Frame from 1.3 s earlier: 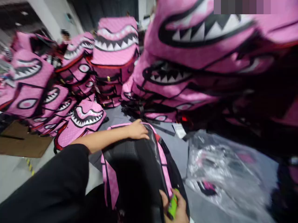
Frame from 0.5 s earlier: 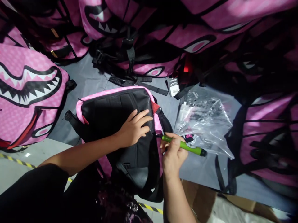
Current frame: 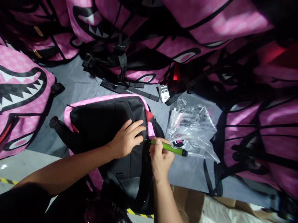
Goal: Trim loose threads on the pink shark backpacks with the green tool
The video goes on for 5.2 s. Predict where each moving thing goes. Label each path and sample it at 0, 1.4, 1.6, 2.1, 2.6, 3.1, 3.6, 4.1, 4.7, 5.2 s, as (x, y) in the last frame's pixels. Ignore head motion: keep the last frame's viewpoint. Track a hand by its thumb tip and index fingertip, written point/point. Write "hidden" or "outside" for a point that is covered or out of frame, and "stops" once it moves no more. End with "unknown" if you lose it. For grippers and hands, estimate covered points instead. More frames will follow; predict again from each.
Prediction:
pink shark backpack with black back panel: (114, 149) (114, 145) (112, 144) (113, 143) (114, 144) (123, 151) (132, 170) (132, 168) (135, 167) (131, 164)
green thread trimming tool: (169, 147) (167, 144) (166, 143) (168, 143) (169, 143) (153, 165) (147, 168) (141, 183) (156, 161) (155, 157)
left hand: (140, 142)/(139, 141) (140, 140)/(140, 139) (140, 139)/(140, 139) (142, 139)/(140, 138) (141, 140)/(140, 138) (134, 123)/(130, 112) (138, 139)/(140, 137) (134, 144)/(166, 133) (142, 136)/(154, 128) (139, 135)/(152, 128)
right hand: (156, 138)/(153, 141) (155, 134)/(150, 140) (155, 134)/(151, 140) (155, 135)/(151, 139) (155, 134)/(150, 138) (150, 150)/(154, 140) (139, 152)/(139, 145) (131, 171)/(132, 159) (145, 156)/(144, 149) (147, 154)/(146, 148)

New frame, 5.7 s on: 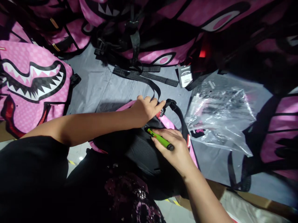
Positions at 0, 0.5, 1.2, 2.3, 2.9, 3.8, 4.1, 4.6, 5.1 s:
pink shark backpack with black back panel: (144, 149) (139, 144) (139, 140) (140, 140) (140, 141) (140, 139) (140, 139) (140, 139) (147, 149)
green thread trimming tool: (161, 139) (154, 138) (154, 140) (151, 136) (157, 140) (156, 137) (154, 137) (155, 137) (152, 136)
left hand: (149, 119)/(165, 102) (148, 116)/(162, 103) (146, 113)/(161, 105) (151, 113)/(162, 105) (152, 111)/(160, 105) (154, 114)/(159, 107) (152, 111)/(158, 107) (153, 110)/(158, 108) (144, 116)/(156, 107)
right hand: (154, 139)/(152, 133) (149, 135)/(150, 132) (148, 134)/(150, 132) (146, 131)/(147, 129) (150, 133)/(152, 131) (150, 133)/(153, 132) (148, 132)/(151, 131) (149, 132)/(151, 132) (149, 132)/(148, 134)

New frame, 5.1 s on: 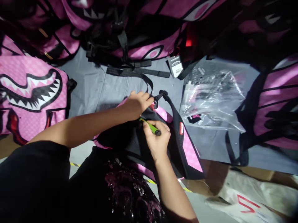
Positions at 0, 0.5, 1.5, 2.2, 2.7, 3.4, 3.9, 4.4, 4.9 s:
pink shark backpack with black back panel: (149, 139) (162, 155) (154, 152) (154, 147) (157, 146) (142, 146) (135, 143) (134, 143) (132, 143)
green thread trimming tool: (151, 127) (127, 147) (126, 130) (124, 126) (122, 123) (124, 125) (122, 127) (121, 126) (121, 124)
left hand: (142, 110)/(151, 99) (110, 128)/(126, 98) (108, 119)/(116, 94) (109, 116)/(117, 94) (110, 116)/(118, 93) (112, 117)/(120, 94) stops
right hand: (148, 123)/(148, 126) (123, 143)/(124, 144) (120, 129)/(117, 124) (121, 126)/(116, 122) (121, 126)/(117, 123) (120, 124)/(117, 120) (118, 125)/(117, 121) (120, 127)/(115, 122) (121, 128)/(115, 121)

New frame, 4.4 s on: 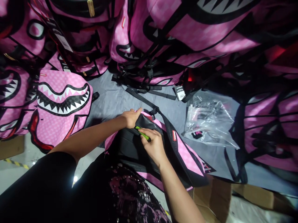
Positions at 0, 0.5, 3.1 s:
right hand: (143, 136)/(138, 131) (144, 136)/(138, 130) (224, 139)/(222, 141)

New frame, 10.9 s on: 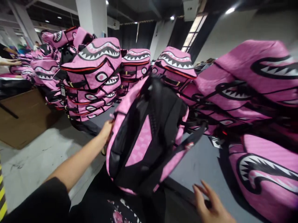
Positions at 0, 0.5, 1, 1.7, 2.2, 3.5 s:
pink shark backpack with black back panel: (147, 136) (147, 165) (151, 158) (151, 158) (156, 162) (150, 149)
green thread trimming tool: hidden (194, 206) (192, 190) (190, 170) (188, 174) (192, 163)
left hand: (120, 116)/(120, 117) (140, 163)/(142, 153) (175, 168)/(175, 169) (178, 154)/(174, 148) (177, 151)/(173, 143) (173, 157)/(171, 156)

